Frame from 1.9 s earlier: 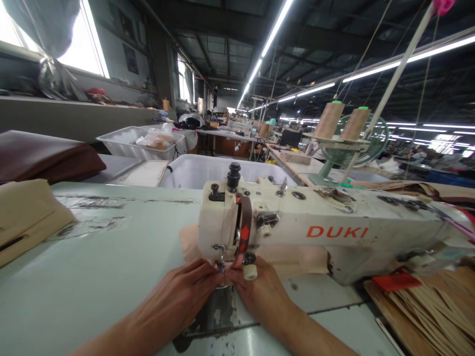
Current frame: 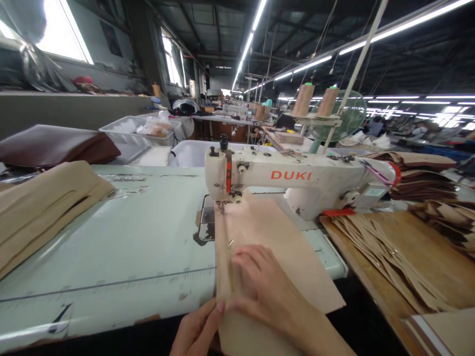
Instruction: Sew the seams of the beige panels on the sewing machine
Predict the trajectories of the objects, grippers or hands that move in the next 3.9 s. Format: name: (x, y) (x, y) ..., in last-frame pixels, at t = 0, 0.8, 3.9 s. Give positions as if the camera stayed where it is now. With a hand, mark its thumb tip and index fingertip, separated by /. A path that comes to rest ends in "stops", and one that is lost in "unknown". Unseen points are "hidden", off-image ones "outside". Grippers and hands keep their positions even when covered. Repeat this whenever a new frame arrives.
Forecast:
beige panel with zipper: (271, 252) (261, 250) (253, 220)
right hand: (232, 293)/(230, 264) (243, 298)/(230, 302) (226, 244)/(226, 247)

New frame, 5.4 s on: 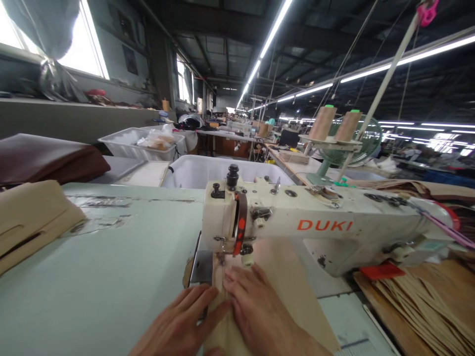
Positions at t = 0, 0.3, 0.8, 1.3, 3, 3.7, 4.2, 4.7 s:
beige panel with zipper: (275, 292) (273, 276) (270, 277) (268, 263) (256, 318) (291, 302) (288, 295) (287, 289)
left hand: (216, 342)/(233, 304) (217, 314)/(234, 284) (214, 323)/(233, 295) (213, 323)/(228, 276) (212, 300)/(221, 271) (214, 307)/(226, 271) (209, 305)/(223, 272) (208, 299)/(219, 264)
right hand: (235, 299)/(218, 283) (236, 280)/(221, 270) (239, 299)/(223, 288) (236, 286)/(223, 267) (263, 311)/(268, 281) (230, 305)/(233, 275) (229, 290)/(227, 267) (228, 284)/(227, 265)

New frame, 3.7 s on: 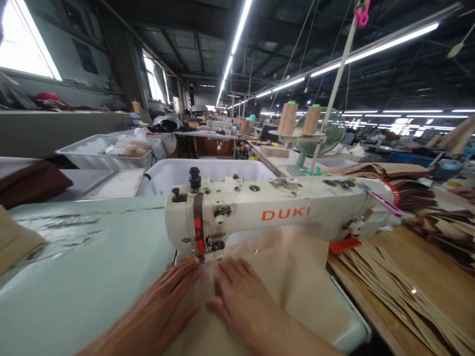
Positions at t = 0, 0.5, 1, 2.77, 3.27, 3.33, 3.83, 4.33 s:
beige panel with zipper: (267, 287) (264, 281) (263, 276) outside hidden hidden hidden outside
left hand: (195, 305)/(205, 269) (191, 304)/(202, 271) (189, 299)/(197, 265) outside/(157, 321) unknown
right hand: (210, 300)/(213, 272) (210, 287)/(208, 266) (209, 282)/(209, 264) (231, 332)/(232, 341) outside outside outside outside

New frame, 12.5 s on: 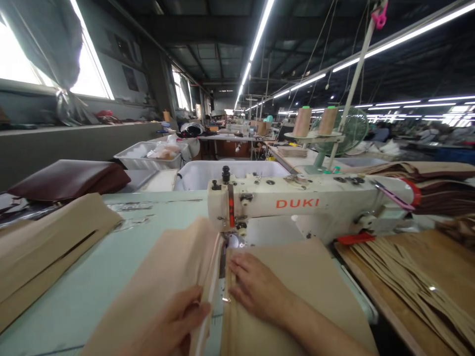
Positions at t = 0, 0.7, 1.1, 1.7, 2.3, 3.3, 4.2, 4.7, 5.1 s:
beige panel with zipper: (293, 292) (299, 293) (298, 292) (293, 295) (292, 292) (283, 264) (287, 270) (290, 289) (288, 297)
beige panel with slit: (163, 287) (182, 306) (188, 306) (180, 317) (178, 313) (182, 276) (181, 284) (179, 321) outside
left hand: (213, 304)/(204, 318) (228, 289)/(236, 265) (226, 260)/(221, 264) (223, 288)/(228, 264) (222, 293)/(230, 265) (224, 274)/(229, 249) (223, 276)/(230, 249) outside outside/(212, 339)
right hand: (230, 292)/(226, 264) (236, 293)/(224, 267) (237, 297)/(223, 271) (238, 291)/(224, 266) (238, 293)/(223, 268) (238, 256)/(226, 244) (239, 256)/(228, 245) outside (258, 346)/(247, 339)

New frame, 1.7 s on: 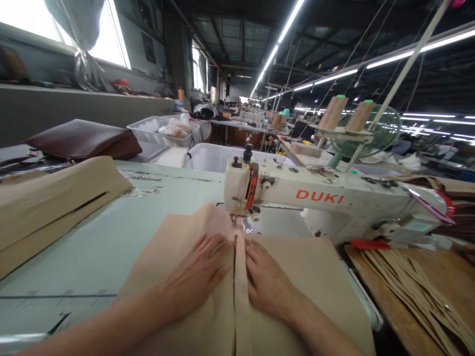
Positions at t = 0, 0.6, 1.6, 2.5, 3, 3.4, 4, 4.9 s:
beige panel with zipper: (301, 287) (300, 284) (291, 256) (296, 262) (297, 281) (300, 288) stops
beige panel with slit: (186, 287) (184, 283) (189, 248) (188, 256) (183, 290) (177, 334) (174, 298) (165, 322)
left hand: (228, 267)/(235, 246) (227, 272)/(237, 247) (228, 255)/(237, 231) (228, 256)/(238, 232) outside/(232, 339) outside/(224, 314) (210, 299)/(223, 269) (201, 332)/(225, 295)
right hand: (242, 273)/(231, 247) (243, 275)/(230, 249) (244, 240)/(234, 227) (247, 240)/(236, 227) outside (264, 329)/(253, 320) (249, 314)/(228, 293) (246, 338)/(237, 335)

